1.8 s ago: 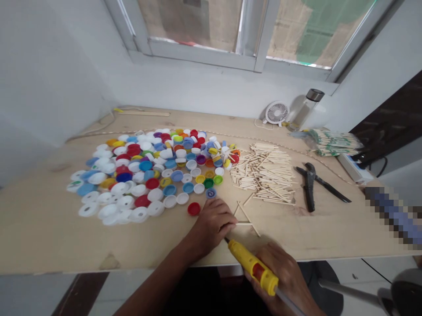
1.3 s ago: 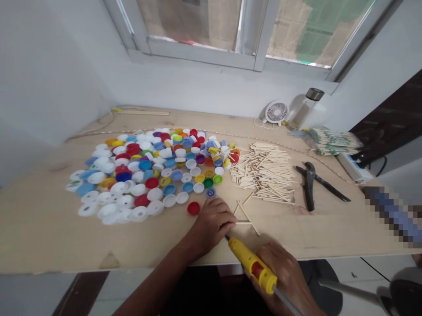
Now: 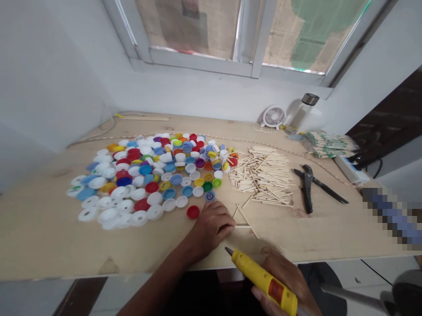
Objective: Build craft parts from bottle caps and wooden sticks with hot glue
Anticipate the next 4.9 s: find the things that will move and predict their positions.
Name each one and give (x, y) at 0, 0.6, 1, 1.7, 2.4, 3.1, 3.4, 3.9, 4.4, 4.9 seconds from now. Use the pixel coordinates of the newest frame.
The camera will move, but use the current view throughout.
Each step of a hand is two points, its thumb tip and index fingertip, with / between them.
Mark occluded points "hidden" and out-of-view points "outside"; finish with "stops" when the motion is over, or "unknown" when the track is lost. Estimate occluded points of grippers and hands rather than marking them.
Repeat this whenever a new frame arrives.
yellow hot glue gun: (265, 282) (317, 286) (326, 286) (322, 280) (316, 278) (311, 278) (311, 278) (348, 240) (326, 189) (319, 189)
triangular wooden stick frame: (240, 219) (240, 219) (242, 224) (241, 226) stops
left hand: (234, 227)/(236, 232) (231, 223)/(236, 227) (240, 234)/(245, 240) (243, 235)/(246, 244) (217, 239)/(223, 234) (219, 240)/(223, 246) (219, 241)/(225, 246) (218, 245)/(224, 242) stops
right hand: (257, 293)/(260, 289) (296, 296)/(285, 276) (300, 295)/(292, 273) (297, 289)/(289, 271) (293, 286)/(286, 270) (287, 285)/(280, 266) (287, 286)/(283, 267) (319, 232)/(317, 227) (328, 191)/(325, 190) (327, 197)/(325, 185)

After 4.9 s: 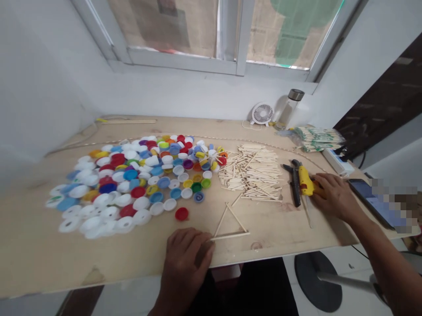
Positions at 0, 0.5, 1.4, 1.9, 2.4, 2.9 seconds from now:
right hand: (315, 190)/(313, 178) (259, 242)/(252, 235) (252, 237)/(250, 236) (253, 238)/(249, 235) (254, 245)/(246, 235) (248, 247)/(238, 234)

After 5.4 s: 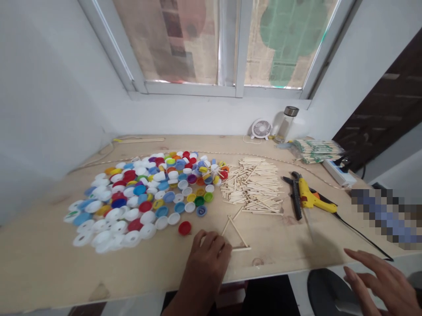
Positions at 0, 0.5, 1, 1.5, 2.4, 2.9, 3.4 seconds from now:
triangular wooden stick frame: (235, 237) (229, 239) (223, 221) (222, 210) (215, 208) stops
left hand: (226, 252)/(231, 253) (219, 249)/(224, 257) (215, 229)/(217, 236) (210, 218)/(217, 216) (184, 219)/(193, 217) (186, 218)/(194, 218) (153, 241)/(158, 233)
right hand: (349, 273)/(340, 264) (307, 253)/(306, 232) (299, 260)/(293, 246) (300, 263)/(293, 249) (232, 222)/(230, 224) (230, 211)/(228, 213) (242, 238)/(243, 246)

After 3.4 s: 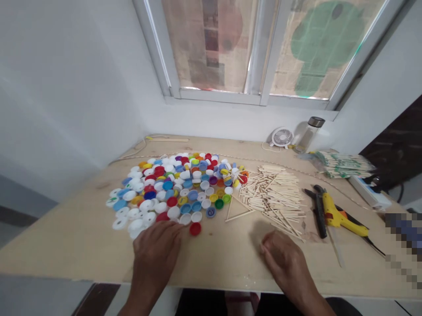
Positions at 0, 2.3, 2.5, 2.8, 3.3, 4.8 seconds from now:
triangular wooden stick frame: (237, 210) (245, 225) (244, 230) (247, 235) (252, 232) (235, 212)
left hand: (180, 234)/(184, 228) (230, 233)/(232, 239) (231, 239)/(231, 245) (236, 250)/(233, 257) (234, 253)/(233, 258) (225, 219)/(228, 223)

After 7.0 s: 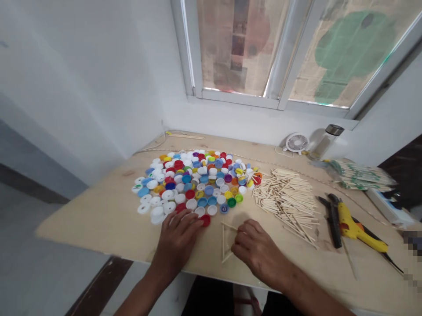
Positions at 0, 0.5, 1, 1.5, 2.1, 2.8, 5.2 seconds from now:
triangular wooden stick frame: (229, 240) (218, 232) (217, 229) (211, 230) (218, 225) (211, 232) (215, 230)
red bottle cap: (205, 220) (205, 220) (194, 218) (187, 214) stops
left hand: (194, 227)/(204, 225) (194, 227)/(201, 219) (187, 220)/(193, 221) (180, 222)/(189, 220) (220, 233)/(219, 236) (212, 238)/(214, 246) (190, 266)/(193, 257)
right hand: (232, 253)/(237, 258) (225, 239)/(226, 239) (223, 241)/(222, 242) (222, 236)/(219, 239) (237, 220)/(231, 217) (268, 225)/(268, 231) (264, 232)/(257, 214)

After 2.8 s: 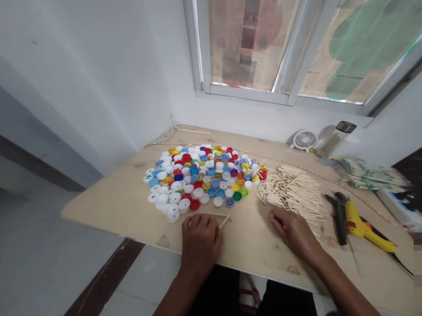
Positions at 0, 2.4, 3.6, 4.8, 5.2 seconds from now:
red bottle cap: (194, 205) (194, 205) (194, 205) (239, 195) (238, 194)
left hand: (217, 228)/(219, 235) (197, 251)/(200, 243) (184, 214)/(187, 206) (237, 196)/(237, 200) (210, 186)/(211, 187)
right hand: (272, 218)/(272, 225) (268, 225)/(262, 207) (247, 245)/(237, 232) (262, 244)/(253, 237) (261, 246)/(254, 240)

